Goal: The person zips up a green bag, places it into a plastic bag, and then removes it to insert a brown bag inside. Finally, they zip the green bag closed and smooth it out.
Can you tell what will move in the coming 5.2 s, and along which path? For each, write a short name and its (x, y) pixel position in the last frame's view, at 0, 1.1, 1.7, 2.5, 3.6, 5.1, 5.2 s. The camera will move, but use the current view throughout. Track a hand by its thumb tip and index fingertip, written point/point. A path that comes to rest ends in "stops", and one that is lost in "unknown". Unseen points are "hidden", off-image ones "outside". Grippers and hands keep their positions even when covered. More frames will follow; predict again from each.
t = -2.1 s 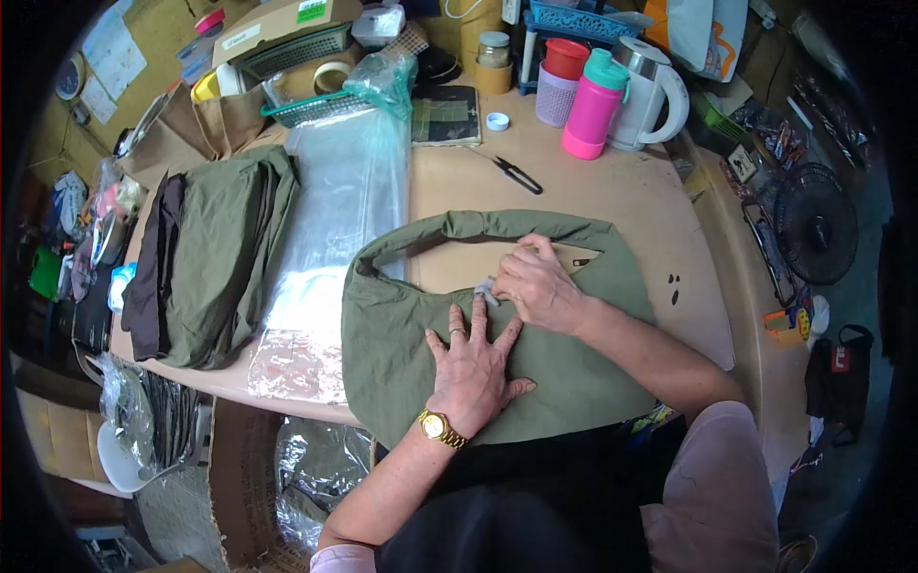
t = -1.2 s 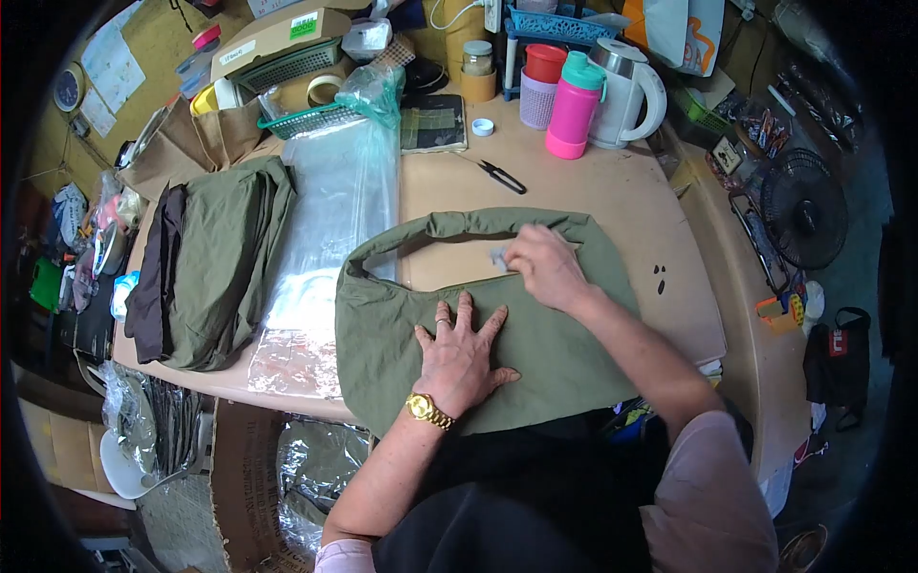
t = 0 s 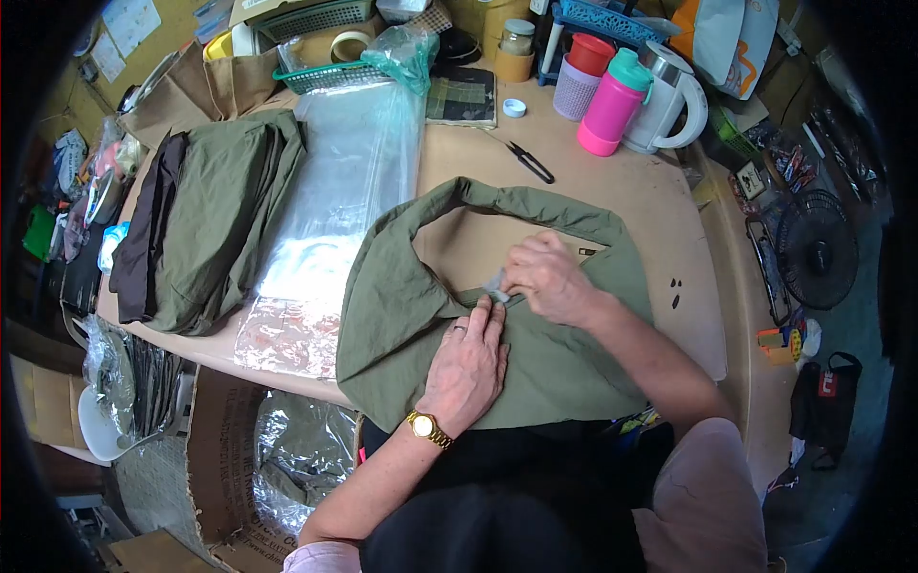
olive green shoulder bag: (519, 355) (516, 345) (528, 359) (504, 411) (529, 431) (524, 400) (520, 373)
small grey cloth: (496, 286) (537, 140) stops
left hand: (502, 346)/(498, 302) (396, 219)/(380, 174) (348, 293)/(374, 243) (412, 380)/(425, 378) (496, 392)/(493, 342) (408, 293)/(403, 299) (396, 201)/(393, 194)
right hand: (517, 283)/(513, 289) (604, 215)/(613, 191) (661, 279)/(649, 256) (420, 315)/(431, 319) (479, 294)/(489, 299) (644, 283)/(636, 258) (651, 225)/(655, 198)

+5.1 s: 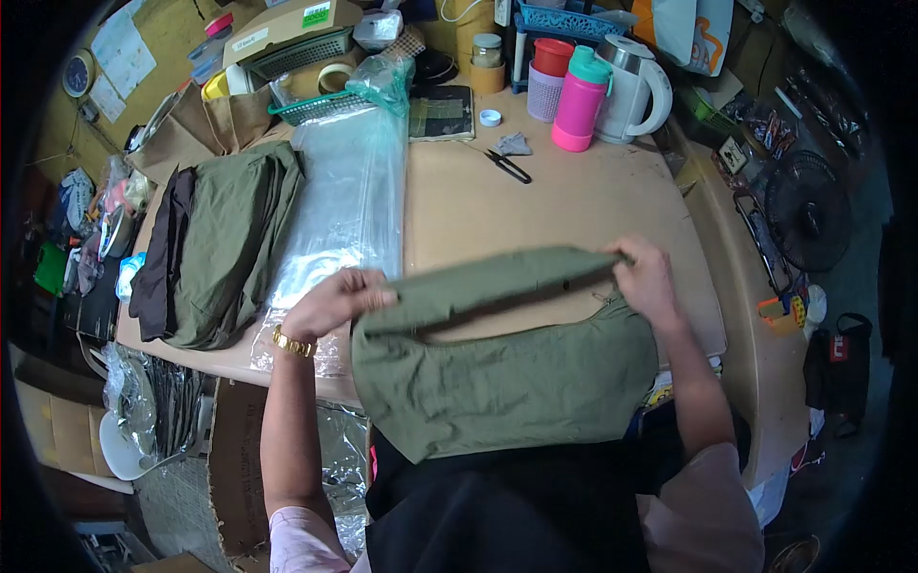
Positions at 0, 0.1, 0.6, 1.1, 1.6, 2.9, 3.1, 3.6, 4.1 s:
olive green shoulder bag: (505, 375) (499, 351) (504, 328) (509, 294) (507, 293) (508, 285) (511, 286) (527, 281) (527, 281)
left hand: (396, 289)/(394, 296) (378, 210)/(377, 205) (376, 378)/(383, 352) (383, 334)/(399, 306) (472, 236)/(456, 202) (485, 431)/(487, 380) (459, 421)/(455, 375) (306, 358)/(299, 350) (310, 284)/(295, 258)
right hand: (620, 262)/(607, 239) (619, 206)/(618, 180) (641, 359)/(636, 349) (640, 316)/(645, 281) (549, 241)/(565, 206) (510, 321)/(510, 311) (501, 380)/(487, 335) (321, 367)/(325, 337) (287, 363)/(285, 352)

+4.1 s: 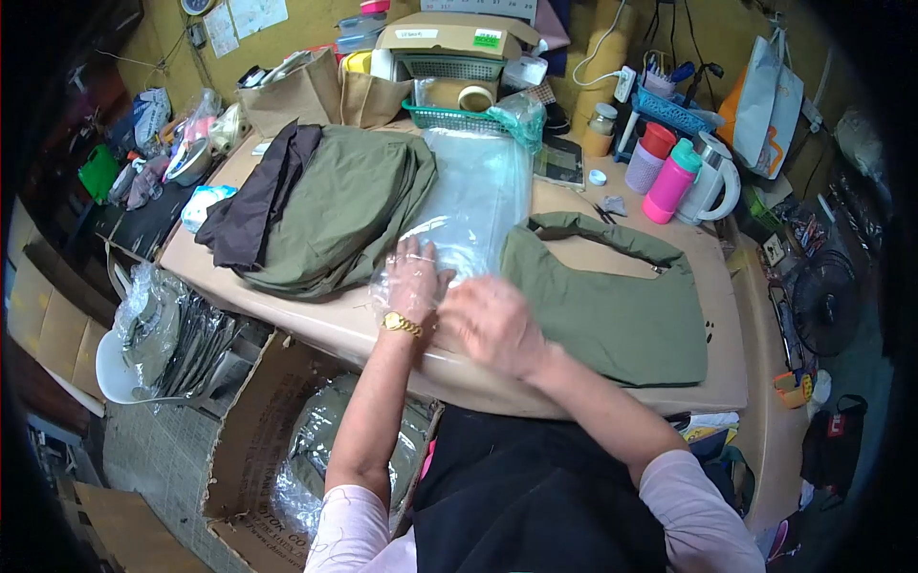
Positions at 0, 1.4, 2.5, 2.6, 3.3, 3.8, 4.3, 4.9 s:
clear plastic bag: (459, 229) (459, 229) (283, 484) (269, 507) (531, 439) (623, 422) (647, 395) (592, 402)
left hand: (435, 268)/(427, 240) (399, 294)/(395, 289) unknown
right hand: (449, 319)/(451, 309) (402, 284)/(405, 249) unknown

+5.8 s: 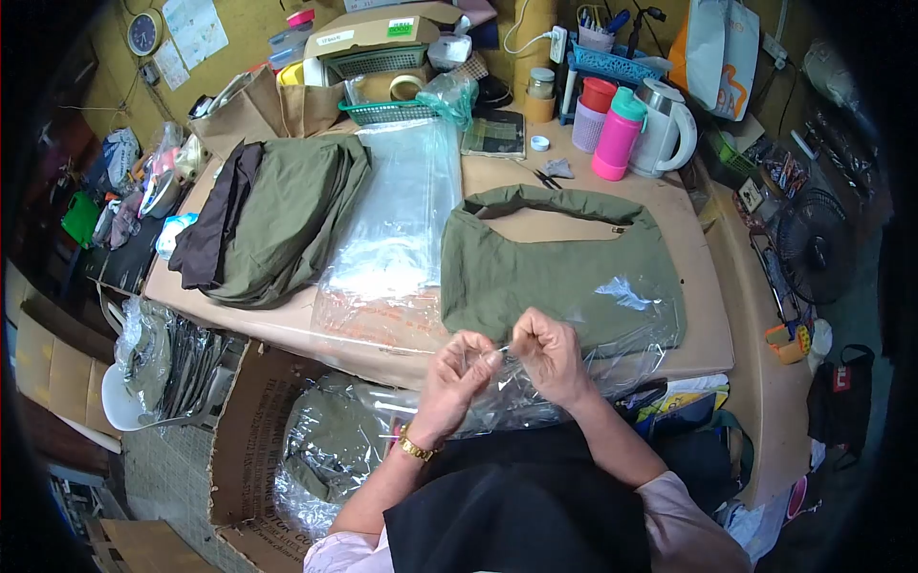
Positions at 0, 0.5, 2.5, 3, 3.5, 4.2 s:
clear plastic bag: (538, 365) (538, 357) (558, 387) (461, 380) (488, 384) (471, 381)
left hand: (490, 347)/(484, 360) (493, 354)/(490, 369) (416, 400)/(428, 376) (347, 327)/(361, 317) (378, 362)/(381, 356) (301, 327)/(331, 320)
right hand: (499, 342)/(522, 349) (516, 328)/(521, 335) (694, 338)/(680, 366) (586, 405)/(594, 395) (632, 370)/(610, 388) (625, 385)/(605, 415)

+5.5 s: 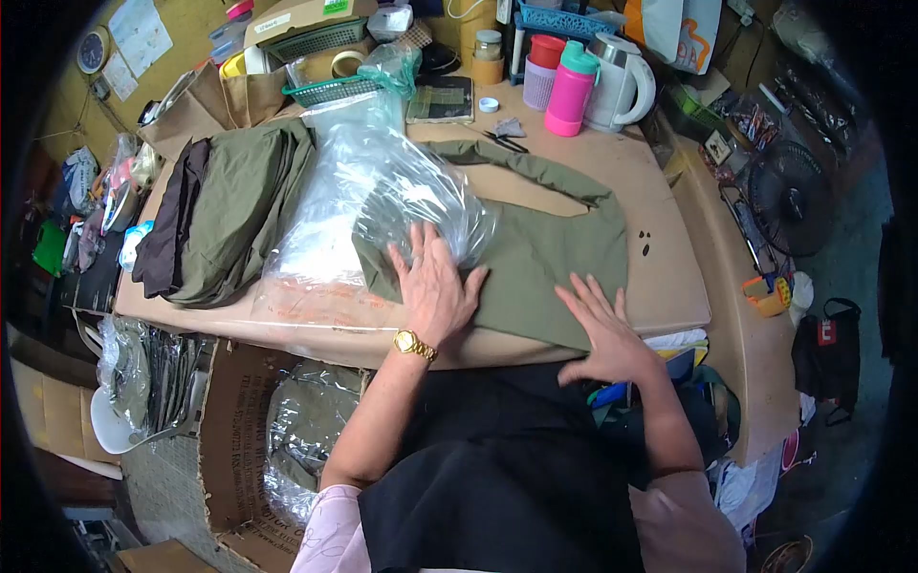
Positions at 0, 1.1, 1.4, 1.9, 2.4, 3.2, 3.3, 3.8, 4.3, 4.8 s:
olive green shoulder bag: (519, 265) (528, 298) (553, 320) (548, 220) (534, 218) (491, 277) (496, 278) (495, 311) (599, 282) (595, 244)
clear plastic bag: (416, 208) (339, 259) (354, 273) (378, 222) (501, 234) (500, 279) (502, 277) (496, 289) (575, 271) (596, 267)
left hand: (479, 268)/(434, 234) (226, 308)/(245, 277) (321, 373)/(310, 344) (334, 247)/(344, 153) (539, 374)/(582, 307) (472, 410)/(502, 372) (484, 454)/(507, 417) (579, 247)/(575, 238) (500, 363)/(524, 310) (553, 362)/(552, 348)
right hand: (568, 345)/(566, 284) (478, 288)/(447, 255) (530, 300)/(513, 272) (606, 240)/(606, 206) (536, 129)/(535, 90) (463, 238)/(453, 193) (469, 229)/(466, 189) (452, 257)/(426, 227) (576, 232)/(559, 204) (531, 207)/(547, 172)

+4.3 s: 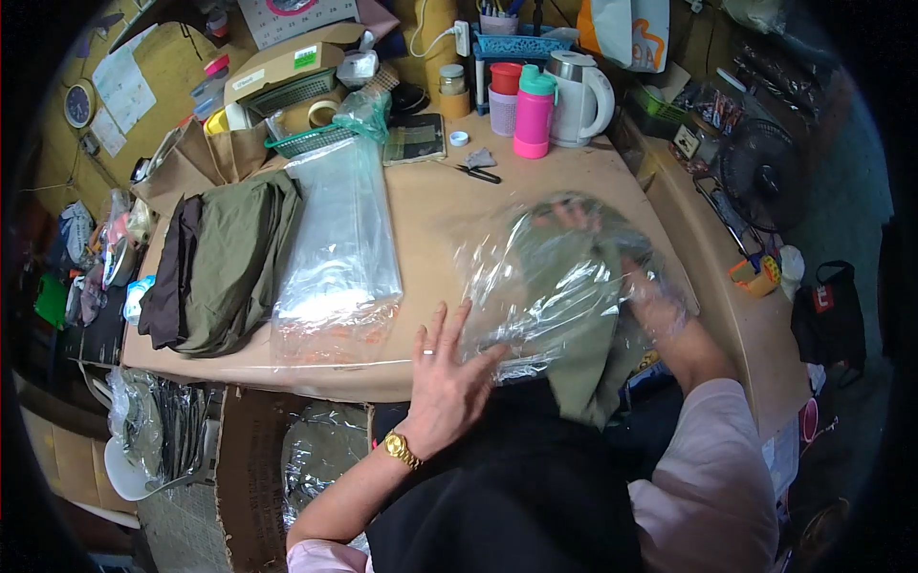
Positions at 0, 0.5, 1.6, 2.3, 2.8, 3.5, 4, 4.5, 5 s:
olive green shoulder bag: (581, 294) (571, 259) (555, 260) (554, 298) (540, 315) (530, 320) (517, 293) (516, 279) (484, 202)
clear plastic bag: (552, 286) (571, 280) (560, 295) (561, 313) (561, 324) (551, 326) (544, 307) (544, 301) (537, 199)
left hand: (490, 382)/(503, 330) (537, 374)/(534, 361) (548, 393)/(564, 330) (445, 304)/(403, 263) (446, 315)/(397, 267) (421, 287)/(392, 268) (472, 360)/(424, 306) (418, 250)/(398, 244) (321, 152)/(340, 155)
right hand: (553, 250)/(532, 225) (506, 232)/(518, 197) (446, 263)/(438, 224) (465, 307)/(453, 275) (542, 238)/(549, 204) (534, 264)/(527, 223) (519, 267)/(529, 223) (595, 342)/(583, 335) (682, 75)/(673, 79)

